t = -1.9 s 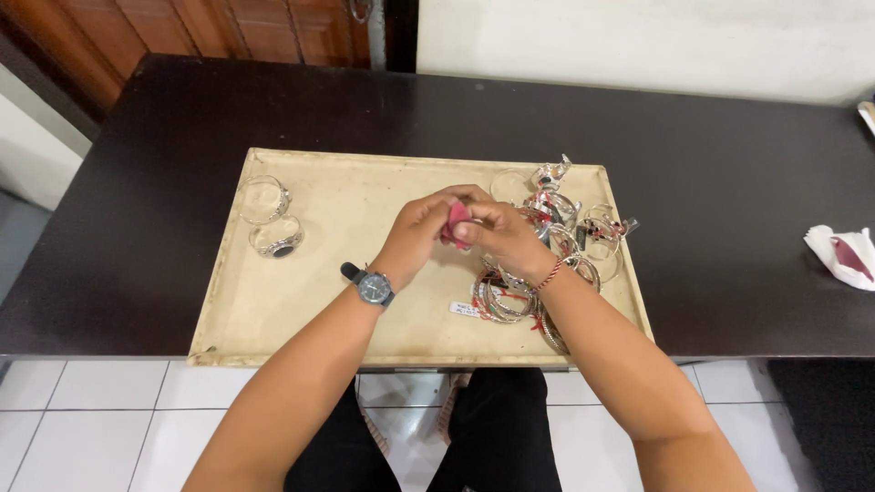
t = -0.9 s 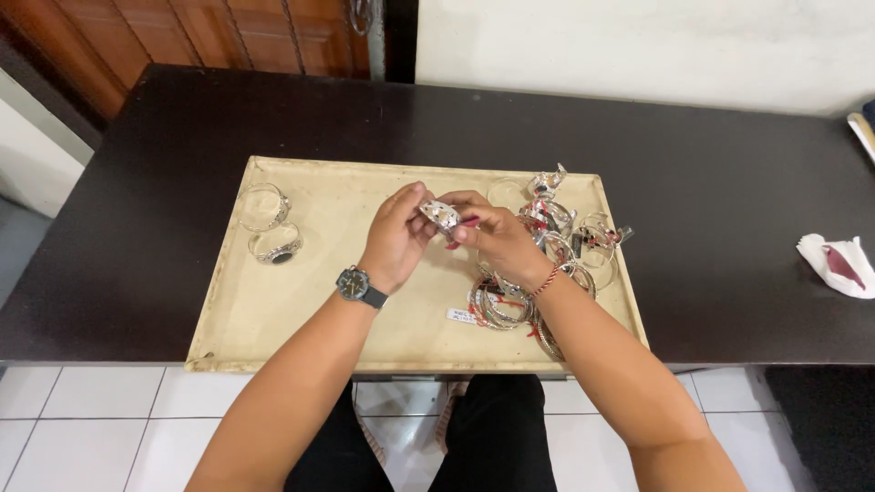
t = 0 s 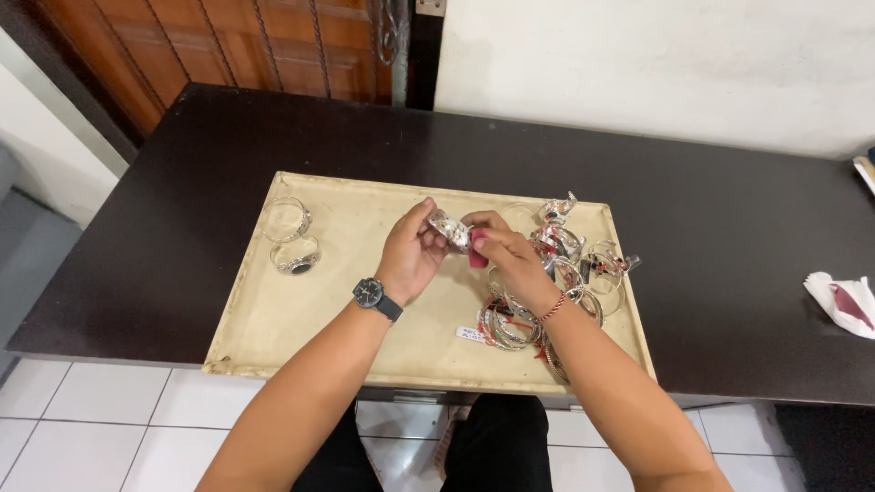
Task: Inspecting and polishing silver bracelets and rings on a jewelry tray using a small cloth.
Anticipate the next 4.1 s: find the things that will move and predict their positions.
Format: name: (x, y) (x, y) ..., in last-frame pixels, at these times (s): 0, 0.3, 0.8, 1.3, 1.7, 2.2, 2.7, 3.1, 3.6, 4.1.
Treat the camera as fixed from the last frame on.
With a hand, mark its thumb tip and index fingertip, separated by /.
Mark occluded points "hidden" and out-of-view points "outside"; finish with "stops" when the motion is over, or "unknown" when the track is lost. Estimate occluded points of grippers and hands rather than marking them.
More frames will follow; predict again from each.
small pink polishing cloth: (477, 247) (464, 257) (464, 251) (462, 256) (463, 254) (467, 257) (470, 253) (467, 243) (465, 248) (468, 255)
left hand: (434, 199)/(430, 223) (443, 208)/(443, 224) (444, 210)/(449, 224) (448, 211)/(453, 220) (442, 204)/(445, 221) (460, 225)/(460, 257) (460, 222)/(469, 236) (453, 220)/(458, 233) (446, 213)/(448, 223) (455, 214)/(457, 240)
right hand: (474, 243)/(473, 264) (482, 251)/(463, 252) (476, 231)/(476, 241) (459, 250)/(464, 264) (460, 250)/(464, 273) (463, 248)/(474, 268) stops

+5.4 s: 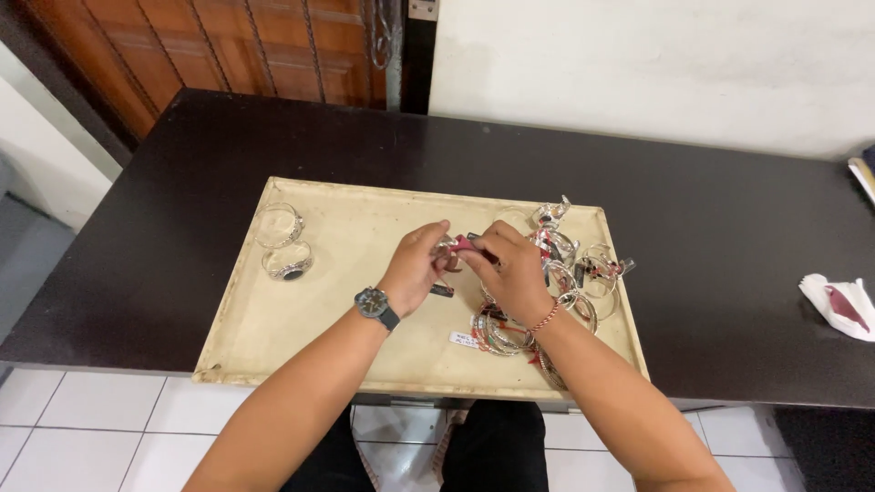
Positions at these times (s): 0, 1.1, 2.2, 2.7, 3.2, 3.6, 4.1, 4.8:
wide ornate silver bracelet with tag: (448, 246) (461, 246) (454, 249) (443, 243) (451, 253) (455, 253) (461, 257) (470, 252)
small pink polishing cloth: (465, 245) (464, 266) (465, 263) (471, 251) (471, 266) (477, 254) (474, 255) (496, 235)
left hand: (450, 222)/(451, 238) (460, 238)/(459, 261) (453, 232)/(454, 247) (434, 215)/(423, 244) (452, 226)/(448, 248) (456, 232)/(457, 252) (456, 234)/(460, 266) (458, 229)/(465, 256)
right hand: (462, 252)/(472, 251) (459, 267)/(469, 274) (457, 265)/(463, 272) (467, 248)/(471, 261) (462, 265)/(468, 268) (467, 257)/(481, 264) (470, 265)/(484, 266) (488, 231)/(495, 251)

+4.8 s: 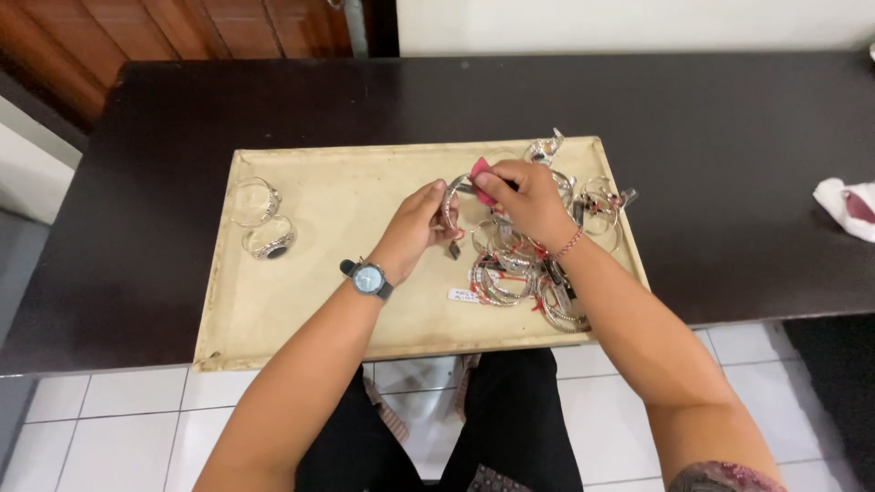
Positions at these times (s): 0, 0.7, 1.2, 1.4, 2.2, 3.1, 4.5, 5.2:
wide ornate silver bracelet with tag: (457, 202) (445, 220) (444, 218) (446, 214) (446, 224) (458, 220) (453, 209) (455, 209)
small pink polishing cloth: (483, 180) (459, 201) (462, 196) (469, 195) (454, 205) (462, 197) (473, 187) (459, 194)
left hand: (440, 180)/(452, 208) (445, 188)/(442, 216) (441, 183)/(442, 214) (436, 183)/(452, 197) (445, 186)/(462, 209) (452, 180)/(484, 202) (437, 175)/(452, 187) (442, 180)/(448, 187)
right hand: (473, 177)/(483, 199) (461, 201)/(477, 202) (463, 199)/(477, 203) (466, 196)/(476, 197) (454, 205)/(471, 203) (463, 202)/(484, 204) (468, 194)/(480, 197) (463, 201)/(474, 194)

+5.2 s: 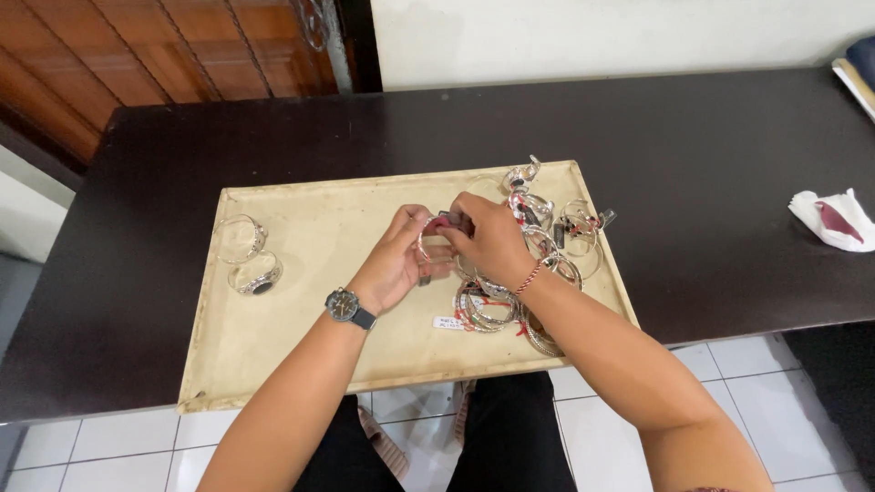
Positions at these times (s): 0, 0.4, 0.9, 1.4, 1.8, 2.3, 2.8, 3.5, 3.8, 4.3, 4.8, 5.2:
wide ornate silver bracelet with tag: (436, 239) (437, 244) (432, 237) (429, 236) (436, 248) (430, 236) (450, 207) (447, 212) (445, 216) (439, 244) (435, 251) (441, 237)
small pink polishing cloth: (440, 224) (442, 229) (440, 223) (440, 222) (443, 226) (449, 221) (469, 198) (466, 203) (460, 217) (453, 245) (449, 254) (453, 231)
left hand: (422, 212)/(428, 218) (428, 212)/(433, 217) (421, 210)/(425, 215) (416, 205)/(424, 213) (430, 215)/(443, 227) (413, 206)/(427, 212) (417, 209)/(440, 219) (436, 221)/(446, 225) (440, 224)/(439, 228) (413, 219)/(419, 206) (428, 213)/(431, 220) (418, 210)/(435, 204)
right hand: (444, 231)/(454, 223) (439, 241)/(454, 225) (442, 233)/(455, 224) (442, 230)/(454, 222) (439, 233)/(451, 224) (442, 227)/(450, 218) (466, 206)/(476, 202) (460, 211)/(470, 211) (456, 214)/(465, 215) (446, 246)/(452, 247) (438, 255)/(445, 253) (442, 232)/(448, 233)

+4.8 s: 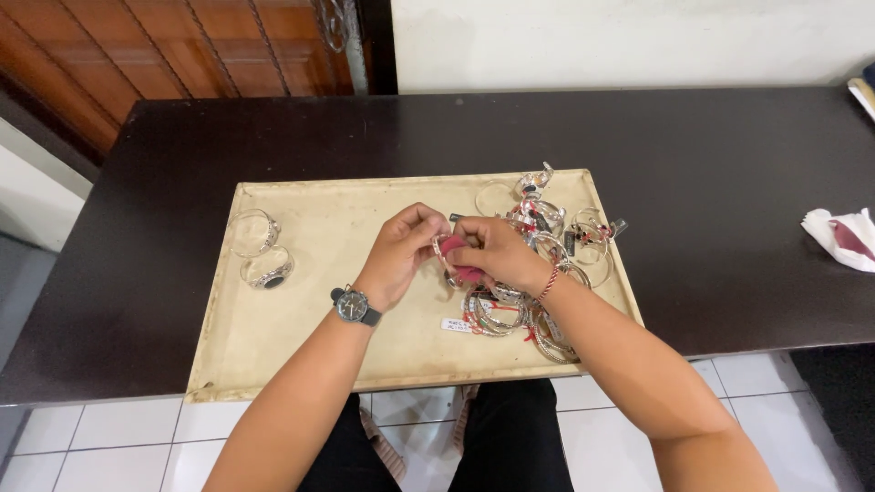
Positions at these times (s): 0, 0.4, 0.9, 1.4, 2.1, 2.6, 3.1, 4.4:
wide ornate silver bracelet with tag: (446, 253) (452, 240) (453, 246) (453, 227) (448, 231) (442, 237) (445, 242) (437, 243)
small pink polishing cloth: (459, 257) (464, 234) (464, 244) (470, 216) (470, 239) (466, 245) (458, 242) (450, 255)
left hand: (440, 215)/(443, 222) (431, 211)/(447, 207) (436, 219)/(439, 223) (438, 217)/(453, 233) (436, 215)/(444, 241) (429, 218)/(429, 246) (446, 232)/(444, 251) (434, 224)/(435, 247)
right hand: (448, 257)/(455, 256) (453, 235)/(459, 236) (452, 247)/(458, 245) (468, 224)/(477, 221) (457, 235)/(457, 229) (453, 241)/(453, 237) (449, 241)/(452, 245) (437, 251)/(450, 256)

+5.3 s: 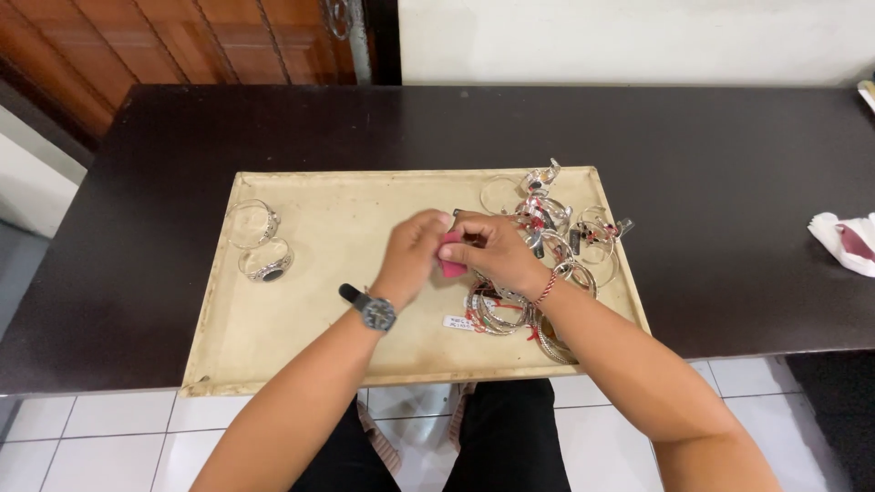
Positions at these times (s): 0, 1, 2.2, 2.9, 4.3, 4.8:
small pink polishing cloth: (451, 254) (456, 250) (459, 232) (473, 253) (457, 249) (455, 254)
left hand: (445, 218)/(453, 228) (411, 195)/(416, 222) (436, 205)/(440, 240) (425, 206)/(434, 249) (434, 213)/(439, 242) (449, 224)/(446, 256)
right hand: (439, 256)/(452, 257) (447, 247)/(454, 246) (454, 233)/(467, 231) (464, 244)/(466, 254) (448, 249)/(453, 250) (444, 249)/(452, 253)

